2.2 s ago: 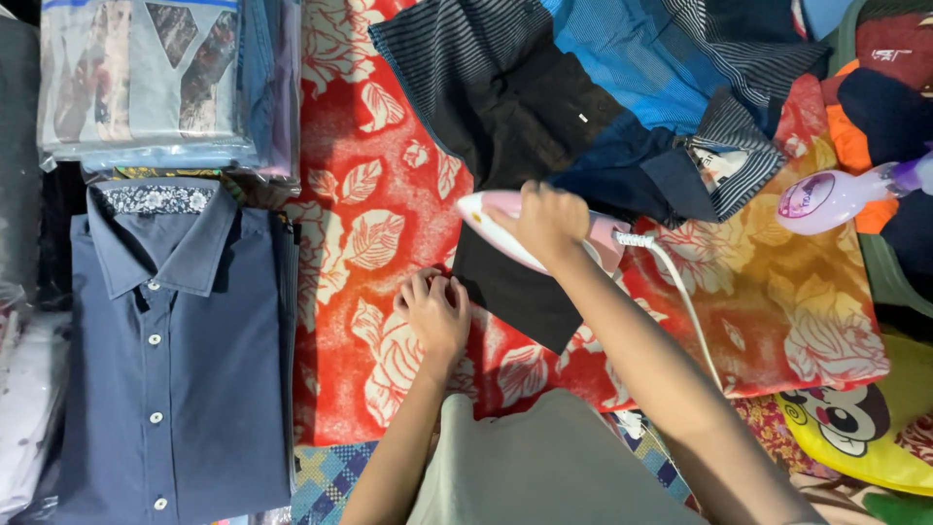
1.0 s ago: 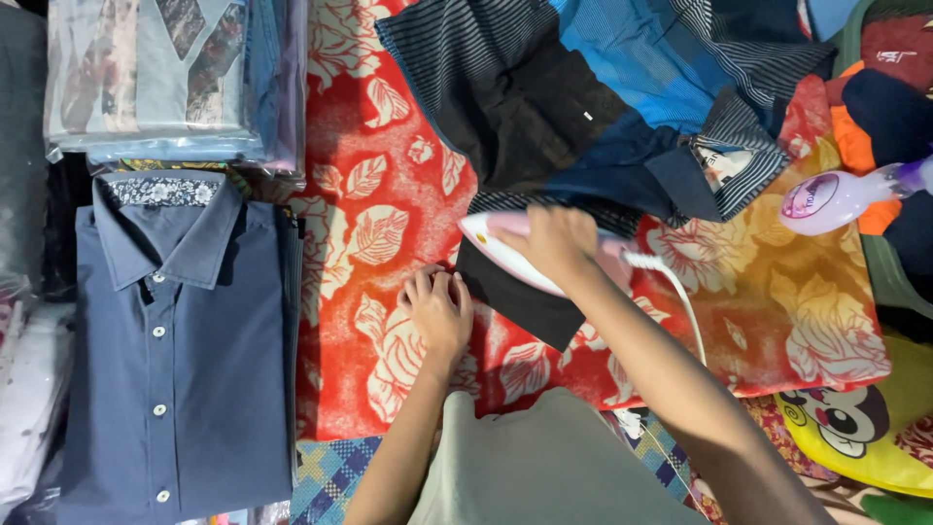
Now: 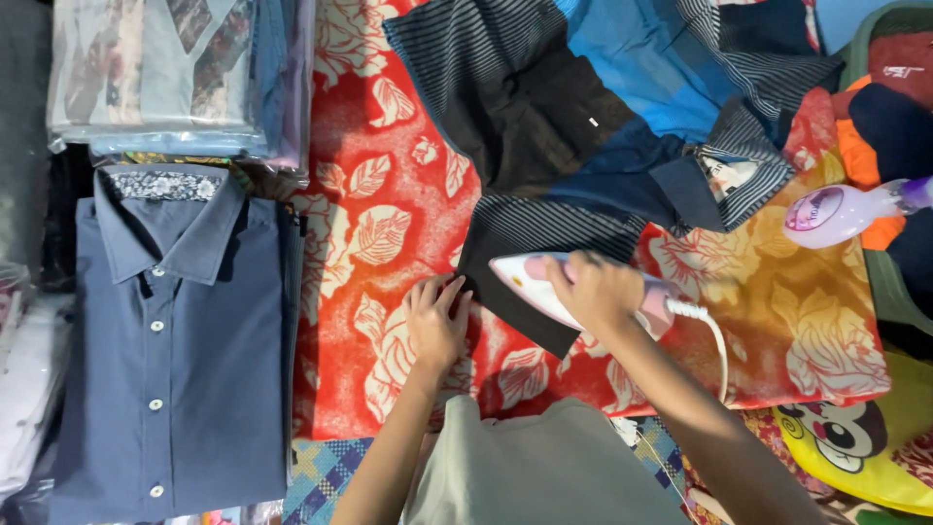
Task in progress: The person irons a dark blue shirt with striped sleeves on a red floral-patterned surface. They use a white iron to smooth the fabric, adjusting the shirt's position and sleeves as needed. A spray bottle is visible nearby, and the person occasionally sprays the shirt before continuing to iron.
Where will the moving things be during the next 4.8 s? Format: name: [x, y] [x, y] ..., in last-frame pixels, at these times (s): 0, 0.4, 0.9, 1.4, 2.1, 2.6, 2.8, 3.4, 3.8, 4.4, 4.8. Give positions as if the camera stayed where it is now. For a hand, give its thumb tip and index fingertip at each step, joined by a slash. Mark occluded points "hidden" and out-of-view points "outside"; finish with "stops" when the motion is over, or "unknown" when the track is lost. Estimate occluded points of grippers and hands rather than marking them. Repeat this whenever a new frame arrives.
white and pink iron: [577, 295] [537, 254] [558, 247] [594, 252] [599, 307] [573, 324] [534, 300] [607, 288] [700, 317] [734, 324] [734, 324]
blue and black striped shirt: [606, 120] [606, 120] [606, 120] [606, 120] [606, 120] [606, 120] [606, 120] [606, 120] [606, 120] [619, 128] [626, 126]
left hand: [471, 294]/[465, 279] [472, 292]/[462, 287] [465, 289]/[461, 287] [466, 289]/[462, 287] [467, 290]/[463, 288] [440, 286]/[435, 282] [410, 277]/[406, 275] [442, 280]/[434, 278] [563, 359]/[564, 331] [583, 340]/[589, 324] [594, 307]/[605, 290]
right hand: [547, 266]/[580, 278] [494, 222]/[529, 230] [524, 212]/[559, 221] [563, 213]/[598, 228] [570, 279]/[605, 297] [527, 313]/[553, 280] [490, 288]/[502, 263] [580, 255]/[582, 241] [673, 282]/[683, 266] [729, 194]/[745, 199] [787, 140]/[773, 144]

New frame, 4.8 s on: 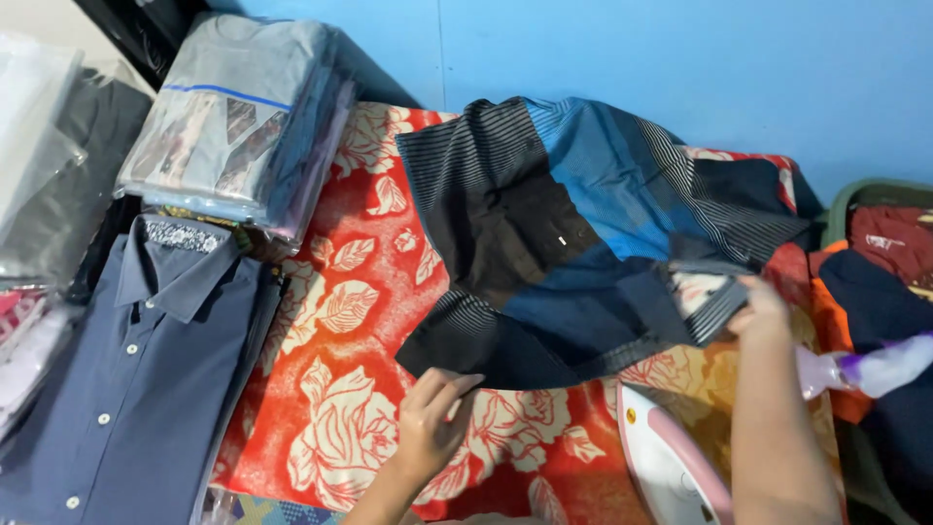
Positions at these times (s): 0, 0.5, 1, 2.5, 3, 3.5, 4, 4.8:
blue and black striped shirt: [576, 241] [706, 218] [511, 186] [504, 217] [499, 210] stops
purple spray bottle: [838, 372] [838, 372] [838, 372] [838, 372] [838, 372] [790, 327] [559, 365] [547, 465]
left hand: [473, 392]/[480, 377] [595, 470]/[596, 460] [410, 375]/[407, 374] [393, 364]/[381, 374] [472, 355]/[461, 303] [489, 358]/[492, 313] [423, 321]/[405, 282] [340, 328]/[325, 306]

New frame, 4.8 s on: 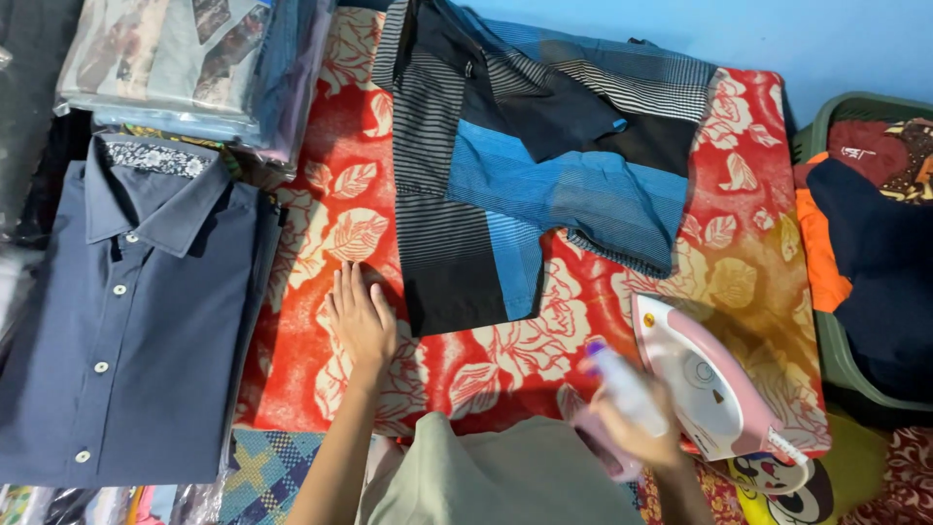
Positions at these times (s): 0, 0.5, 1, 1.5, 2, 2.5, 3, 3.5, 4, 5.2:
white and pink iron: [700, 376] [700, 376] [680, 365] [387, 295] [307, 275] [315, 252] [317, 267] [349, 258] [361, 280] [393, 270]
purple spray bottle: [620, 414] [771, 264] [753, 275] stops
left hand: [377, 288]/[356, 265] [419, 294]/[370, 259] [416, 293]/[369, 261] [392, 298]/[383, 263] [383, 301]/[373, 257] [382, 296]/[364, 260] [374, 295]/[367, 264] [417, 305]/[371, 263] [402, 294]/[376, 258] [401, 311]/[371, 274]
right hand: [598, 400]/[586, 367] [794, 236]/[870, 238] [681, 359]/[716, 349] [461, 284]/[472, 253] [436, 288]/[449, 257] [450, 264]/[457, 240] [465, 284]/[476, 261] [465, 249]/[483, 232] [453, 281]/[467, 262] [476, 267]/[491, 246]

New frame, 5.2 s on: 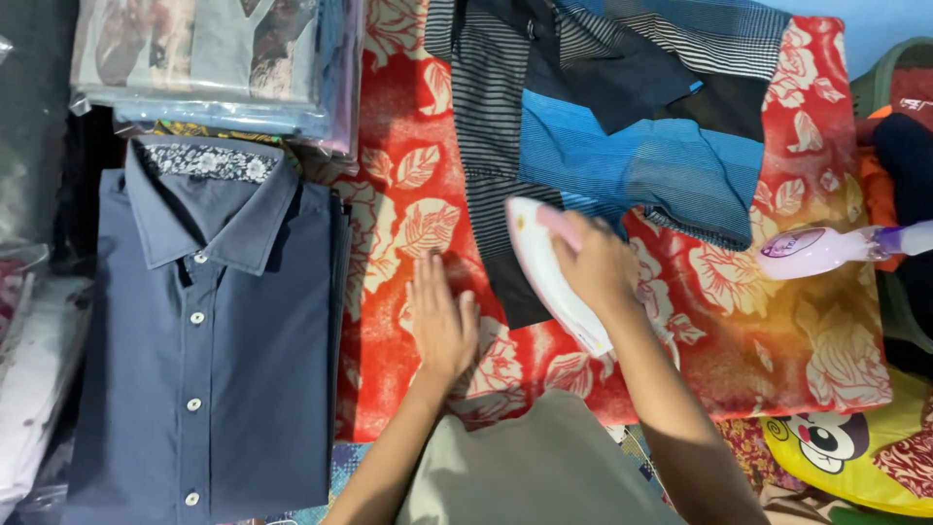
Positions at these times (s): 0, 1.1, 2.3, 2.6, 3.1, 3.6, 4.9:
white and pink iron: [561, 276] [595, 259] [521, 233] [517, 247] [523, 277] [525, 298] [511, 274]
left hand: [472, 295]/[438, 256] [515, 310]/[501, 314] [506, 314]/[493, 320] [505, 315]/[492, 321] [504, 325]/[484, 334] [497, 327]/[485, 326] [424, 267]/[420, 270]
right hand: [554, 245]/[565, 221] [587, 223]/[602, 196] [492, 191]/[480, 169] [485, 220]/[474, 200] [492, 256]/[472, 233] [499, 270]/[486, 247] [484, 234]/[481, 214]

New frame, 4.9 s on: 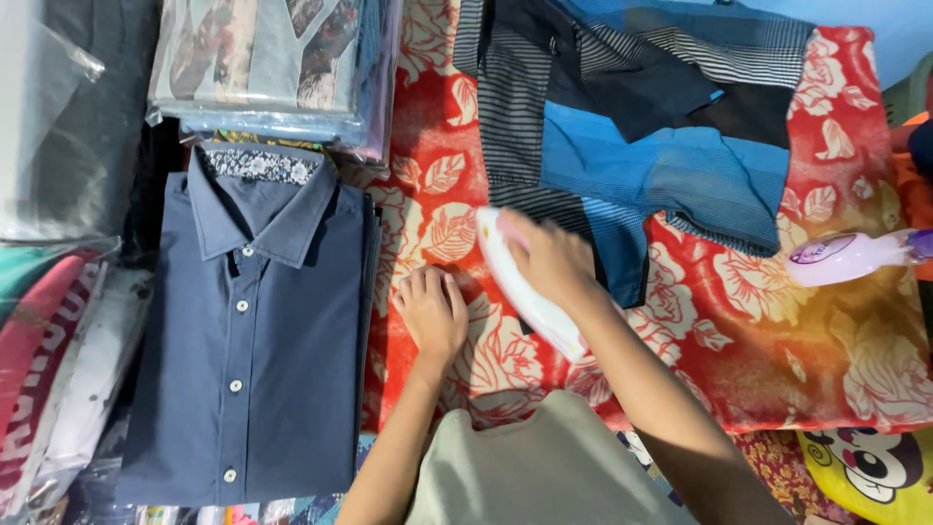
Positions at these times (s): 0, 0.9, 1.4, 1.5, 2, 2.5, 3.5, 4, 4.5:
white and pink iron: [535, 283] [569, 259] [556, 254] [553, 258] [606, 307] [599, 289] [572, 268] [579, 309] [606, 287]
left hand: [451, 277]/[447, 280] [535, 292]/[513, 244] [535, 291]/[510, 251] [535, 289]/[509, 250] [537, 289]/[510, 250] [536, 290]/[511, 252] [527, 282]/[502, 249] [525, 284]/[507, 247] [531, 287]/[513, 244]
right hand: [508, 244]/[506, 226] [549, 216]/[553, 212] [532, 208]/[535, 202] [526, 217]/[523, 202] [615, 247]/[625, 241] [589, 234]/[592, 220] [540, 233]/[536, 206] [555, 269]/[559, 254] [597, 226]/[601, 226]

